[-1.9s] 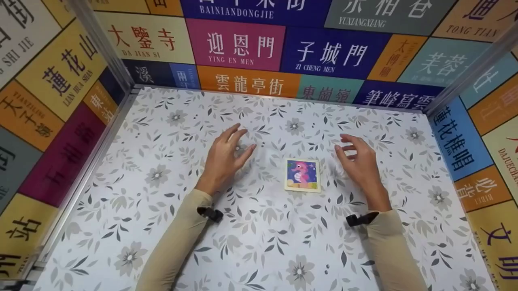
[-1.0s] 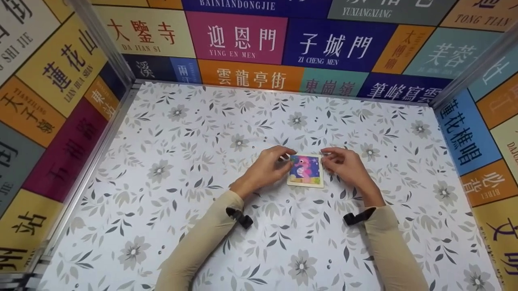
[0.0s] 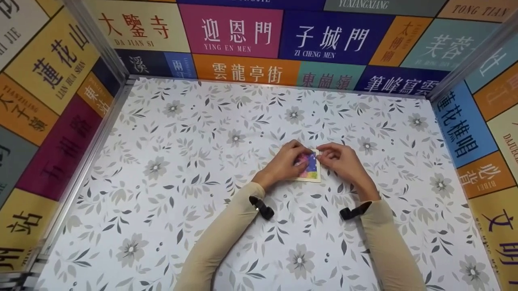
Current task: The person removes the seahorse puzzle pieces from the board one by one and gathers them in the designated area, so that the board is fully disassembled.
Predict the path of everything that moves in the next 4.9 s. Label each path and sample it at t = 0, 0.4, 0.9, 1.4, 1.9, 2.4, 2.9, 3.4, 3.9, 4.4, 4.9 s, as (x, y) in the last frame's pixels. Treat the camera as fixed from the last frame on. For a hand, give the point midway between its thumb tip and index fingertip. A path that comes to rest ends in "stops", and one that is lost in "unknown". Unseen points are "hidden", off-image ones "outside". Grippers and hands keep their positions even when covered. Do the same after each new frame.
blue puzzle piece with stars: (312, 157) (312, 157) (312, 157) (311, 158) (312, 158) (312, 157) (311, 156) (311, 155) (308, 151) (281, 151) (277, 151)
left hand: (315, 154) (315, 153) (315, 154) (321, 156) (321, 157) (322, 155) (316, 153) (316, 151) (311, 147) (285, 146) (280, 147)

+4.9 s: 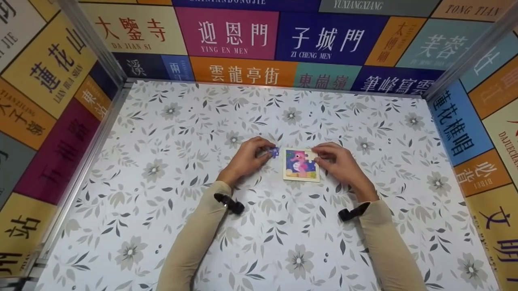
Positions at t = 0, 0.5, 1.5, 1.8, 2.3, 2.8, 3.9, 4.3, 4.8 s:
left hand: (278, 147) (278, 147) (281, 146) (294, 151) (307, 152) stops

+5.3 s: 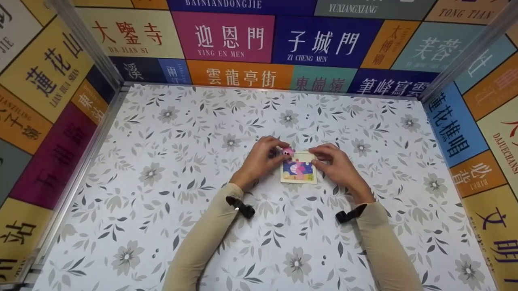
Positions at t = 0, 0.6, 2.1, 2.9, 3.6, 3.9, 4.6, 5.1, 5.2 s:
pink seahorse head puzzle piece: (288, 152) (261, 148) (262, 154) (262, 153) hidden hidden hidden hidden hidden
left hand: (294, 148) (266, 144) (266, 151) (266, 149) (279, 152) (290, 155) (297, 157) stops

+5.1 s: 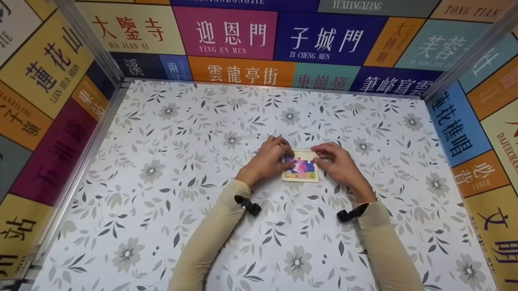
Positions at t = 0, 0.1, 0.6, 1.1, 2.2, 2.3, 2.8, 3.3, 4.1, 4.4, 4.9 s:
teal and blue corner puzzle piece: (289, 155) (289, 155) (288, 156) (287, 155) (281, 147) (276, 147) (255, 146) (251, 151) stops
left hand: (299, 157) (299, 158) (299, 157) (295, 152) (287, 143) (283, 143) (262, 141) (255, 148) (256, 150) (255, 146) (277, 151)

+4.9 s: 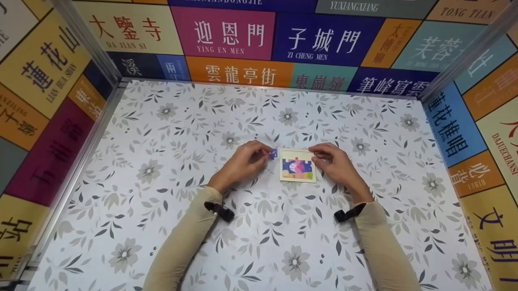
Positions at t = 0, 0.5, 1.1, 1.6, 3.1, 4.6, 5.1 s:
dark blue edge puzzle piece: (308, 167) (308, 167) (308, 167) (308, 167) (307, 166) (281, 158) (274, 163)
left hand: (274, 151) (302, 161) (310, 159) (310, 160) (310, 158) (283, 154) (275, 161)

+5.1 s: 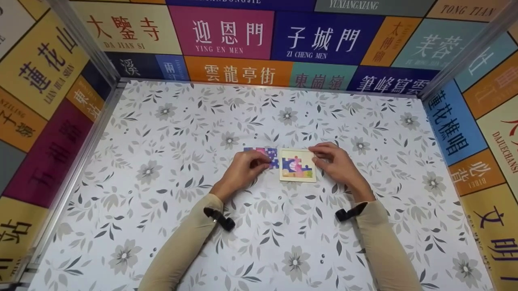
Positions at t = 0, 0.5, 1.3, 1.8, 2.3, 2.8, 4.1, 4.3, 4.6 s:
left hand: (275, 161) (274, 161) (273, 162) (273, 161) (290, 158) (303, 159) (304, 164) (304, 164) (304, 160)

